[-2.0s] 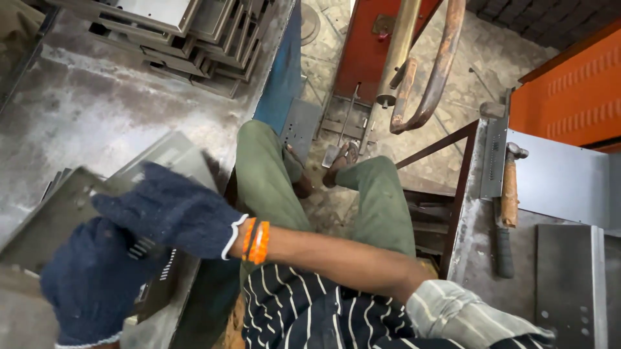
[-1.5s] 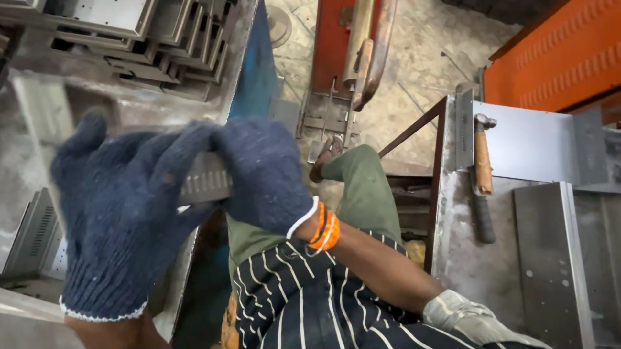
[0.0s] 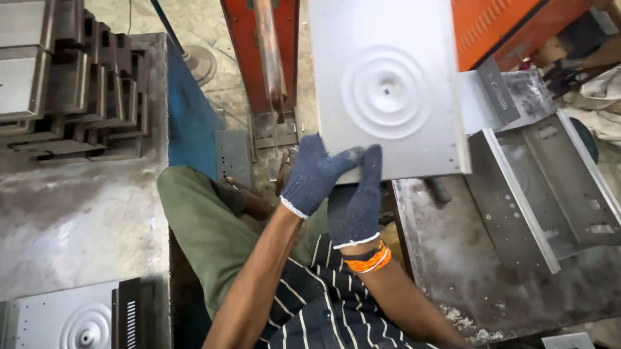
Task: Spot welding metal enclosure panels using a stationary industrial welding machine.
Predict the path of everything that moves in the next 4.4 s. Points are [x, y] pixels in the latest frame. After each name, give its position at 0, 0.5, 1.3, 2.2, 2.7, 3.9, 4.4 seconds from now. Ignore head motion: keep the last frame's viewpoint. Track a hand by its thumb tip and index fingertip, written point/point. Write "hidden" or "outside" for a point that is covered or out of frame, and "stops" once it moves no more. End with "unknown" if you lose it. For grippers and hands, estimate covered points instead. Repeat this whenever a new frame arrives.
vented metal enclosure base with embossed rings: [386, 78] [304, 78] [307, 80] [302, 81] [300, 76] [305, 77] [309, 80]
narrow flanged metal side panel with holes: hidden hidden outside [113, 60] [140, 74] [234, 181] [214, 145]
left hand: [359, 156]/[360, 149] [303, 164]/[305, 152] outside [131, 137]/[115, 107] [219, 169]/[210, 153] [210, 174]/[224, 175] [222, 166]/[236, 176]
right hand: [378, 155]/[361, 139] [319, 161]/[306, 154] [305, 168]/[297, 160] [301, 169]/[288, 162] [306, 161]/[292, 154] [314, 167]/[309, 161] [319, 166]/[314, 157]

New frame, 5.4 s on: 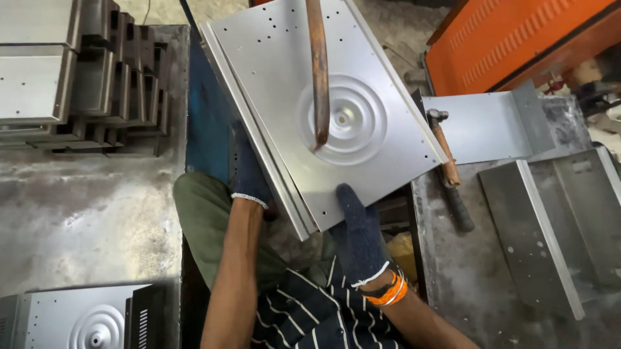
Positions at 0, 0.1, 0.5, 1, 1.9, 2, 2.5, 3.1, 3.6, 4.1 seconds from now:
vented metal enclosure base with embossed rings: [328, 105] [329, 107] [331, 106] [335, 109] [334, 82] [337, 68] [343, 47] [317, 95] [296, 111] [315, 109]
narrow flanged metal side panel with holes: [254, 131] [255, 132] [260, 127] [266, 125] [261, 100] [267, 89] [275, 71] [255, 136] [266, 179] [307, 185]
left hand: [237, 124]/[268, 115] [237, 121]/[266, 110] [293, 164]/[254, 132] [310, 168]/[261, 124] [300, 137]/[270, 95] [297, 121]/[262, 80] [300, 96]/[265, 56] [310, 165]/[270, 133] [260, 162]/[201, 164] [185, 139]/[194, 123]
right hand: [341, 194]/[339, 181] [342, 194]/[346, 178] [343, 193]/[350, 179] [369, 198]/[362, 183] [369, 158]/[370, 140] [368, 137]/[376, 111] [369, 116]/[370, 101] [382, 159]/[389, 131] [383, 155]/[380, 126] [414, 134]/[401, 121]

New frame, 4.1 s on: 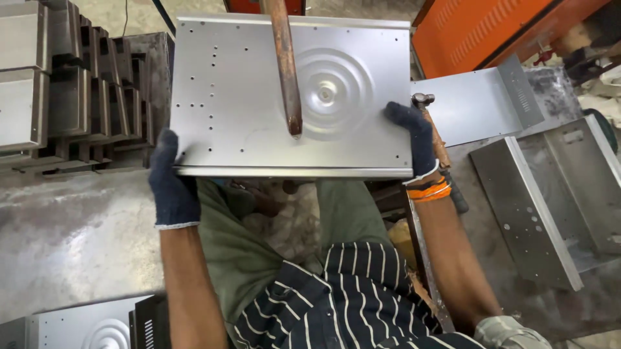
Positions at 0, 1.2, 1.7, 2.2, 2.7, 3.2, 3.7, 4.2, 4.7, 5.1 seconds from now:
vented metal enclosure base with embossed rings: [293, 95] [311, 77] [313, 76] [353, 75] [356, 78] [362, 71] [373, 77] [336, 76] [321, 85] [280, 87]
narrow flanged metal side panel with holes: [293, 174] [331, 152] [330, 151] [367, 148] [371, 150] [381, 144] [390, 147] [353, 147] [338, 158] [298, 165]
left hand: [164, 139]/[172, 121] [225, 141]/[204, 109] [211, 140]/[203, 124] [264, 122]/[251, 100] [269, 127]/[251, 105] [278, 144]/[254, 111] [334, 170]/[265, 116] [288, 170]/[240, 123] [267, 177]/[221, 134] [225, 184]/[177, 145]
right hand: [396, 111]/[382, 99] [410, 122]/[412, 88] [407, 130]/[420, 87] [436, 113]/[447, 84] [442, 110]/[454, 85] [447, 100]/[468, 73] [465, 91]/[467, 78] [425, 110]/[436, 84] [411, 130]/[433, 89] [388, 118]/[396, 92]

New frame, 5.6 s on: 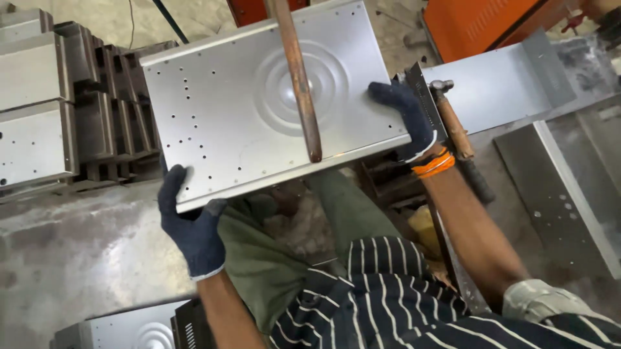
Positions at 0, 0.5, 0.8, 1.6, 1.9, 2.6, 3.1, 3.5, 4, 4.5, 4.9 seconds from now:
vented metal enclosure base with embossed rings: [272, 102] [234, 107] [228, 106] [227, 120] [243, 101] [276, 103] [340, 111] [334, 132] [359, 129] [364, 130] [366, 130]
narrow flanged metal side panel with holes: [293, 174] [254, 184] [246, 182] [241, 197] [258, 177] [291, 178] [319, 176] [275, 143] [297, 152] [300, 155] [303, 155]
left hand: [220, 201]/[173, 170] [188, 200]/[144, 177] [173, 203]/[132, 181] [149, 206]/[132, 194] [169, 192]/[152, 178] [171, 192]/[171, 168] [264, 151]/[267, 148] [278, 113]/[269, 106] [273, 103]/[283, 106] [280, 105]/[288, 106] [282, 105]/[290, 106]
right hand: [363, 123]/[370, 83] [345, 102]/[336, 91] [339, 98]/[322, 89] [327, 136]/[320, 115] [350, 97]/[332, 86] [377, 125]/[379, 105] [396, 143]/[395, 126] [310, 102]/[326, 109] [315, 105]/[346, 116] [319, 106]/[350, 118] [321, 108]/[353, 118]

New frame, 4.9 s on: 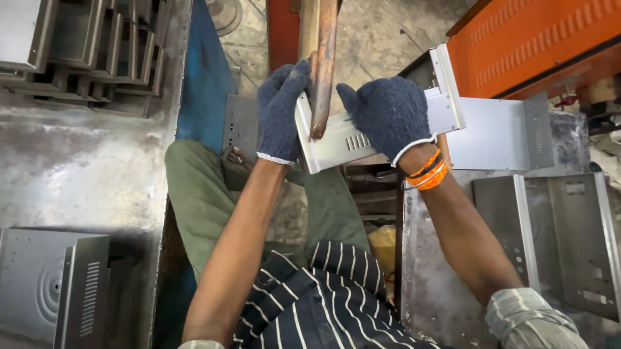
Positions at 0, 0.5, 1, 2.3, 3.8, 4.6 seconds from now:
vented metal enclosure base with embossed rings: [378, 128] [381, 128] [373, 117] [322, 219] [287, 198] [247, 126]
narrow flanged metal side panel with holes: [306, 134] [307, 127] [297, 114] [240, 212] [212, 147] [171, 60]
left hand: [301, 73]/[309, 78] [308, 66]/[315, 76] [296, 47]/[303, 68] [187, 175]/[205, 169] [317, 173]/[311, 179] [290, 83]/[262, 105]
right hand: [340, 90]/[368, 112] [344, 90]/[374, 115] [335, 79]/[362, 102] [333, 188]/[335, 199] [379, 152]/[365, 171] [326, 100]/[333, 84]

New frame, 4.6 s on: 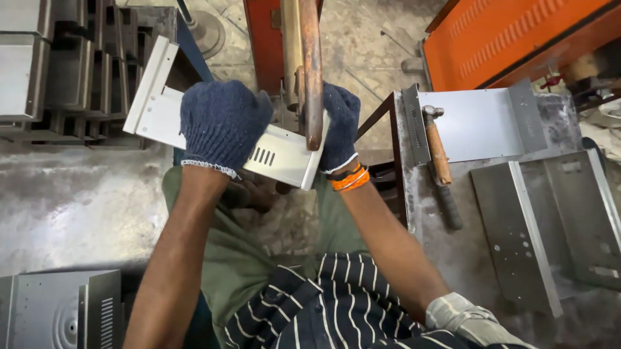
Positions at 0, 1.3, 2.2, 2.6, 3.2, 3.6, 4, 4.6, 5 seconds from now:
vented metal enclosure base with embossed rings: [231, 141] [241, 119] [242, 112] [238, 119] [309, 227] outside [580, 239] [601, 256] [615, 287]
narrow flanged metal side panel with holes: [150, 87] [165, 70] [169, 56] [162, 59] hidden [607, 348] [607, 215] outside outside
left hand: [266, 95]/[243, 119] [267, 86]/[243, 112] [274, 76]/[250, 101] [272, 86]/[250, 103] [292, 142]/[267, 161] [417, 238]/[394, 247] [561, 340]/[588, 315] [491, 277]/[493, 268] [356, 221]/[355, 208]
right hand: [303, 107]/[307, 91] [306, 92]/[305, 90] [325, 78]/[316, 84] [324, 93]/[317, 104] [353, 114]/[338, 145] [496, 162]/[471, 208] outside/[620, 270] [510, 192]/[527, 208] [364, 204]/[368, 203]

